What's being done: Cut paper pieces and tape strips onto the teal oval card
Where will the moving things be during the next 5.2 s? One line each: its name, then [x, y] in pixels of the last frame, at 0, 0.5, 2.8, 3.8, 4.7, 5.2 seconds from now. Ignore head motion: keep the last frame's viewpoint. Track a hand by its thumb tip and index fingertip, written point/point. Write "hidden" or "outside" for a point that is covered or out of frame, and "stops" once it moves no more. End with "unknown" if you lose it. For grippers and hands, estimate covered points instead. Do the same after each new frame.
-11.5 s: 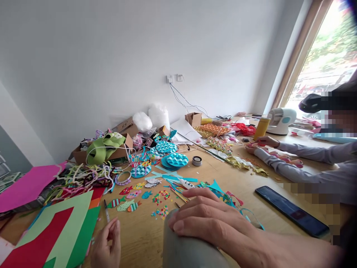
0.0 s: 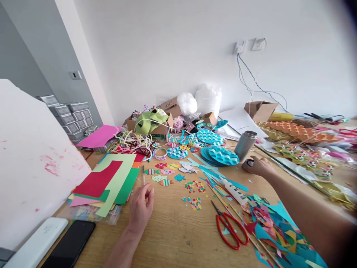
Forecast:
white tape roll: [160, 153] [160, 153] [160, 153] [154, 148] [170, 200] [165, 210]
right hand: [244, 165]/[250, 159] [248, 172]/[251, 162] [160, 155]/[159, 155] [159, 151]/[160, 152] [180, 223]/[168, 215] [176, 233]/[164, 226]

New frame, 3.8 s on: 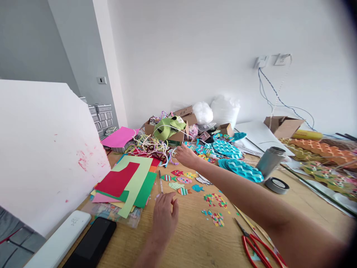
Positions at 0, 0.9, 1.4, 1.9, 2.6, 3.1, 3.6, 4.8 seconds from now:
white tape roll: [173, 155] [198, 212] [191, 222] [195, 214] [200, 214] [210, 219] [201, 213] [202, 219]
right hand: [178, 158]/[178, 159] [212, 239]/[198, 228] [206, 250]/[193, 240] [212, 241]/[198, 229] [219, 231]/[213, 212] [216, 232]/[209, 231] [221, 223]/[217, 224] [218, 224]/[217, 229]

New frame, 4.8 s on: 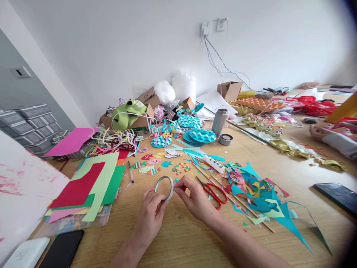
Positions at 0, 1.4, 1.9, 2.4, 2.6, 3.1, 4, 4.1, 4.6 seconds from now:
white tape roll: [164, 189] [145, 180] [122, 177] [135, 177] [152, 182] [162, 188] [156, 191] [155, 190] [141, 181]
teal oval card with wavy strips: [202, 136] [203, 133] [166, 222] [160, 238] stops
left hand: [166, 201]/[169, 202] [150, 192]/[150, 190] [132, 186]/[131, 183] [141, 188]/[143, 186] [152, 194]/[154, 194] [163, 202]/[167, 203] [161, 198]/[161, 202] [160, 198]/[161, 202] [147, 191]/[148, 191]
right hand: [176, 188]/[176, 192] [213, 131]/[212, 133] [182, 216]/[187, 222] [180, 205]/[186, 212] [173, 184]/[173, 184] [175, 187]/[174, 191] [177, 193]/[174, 197] [176, 194]/[173, 195] [208, 186]/[207, 188]

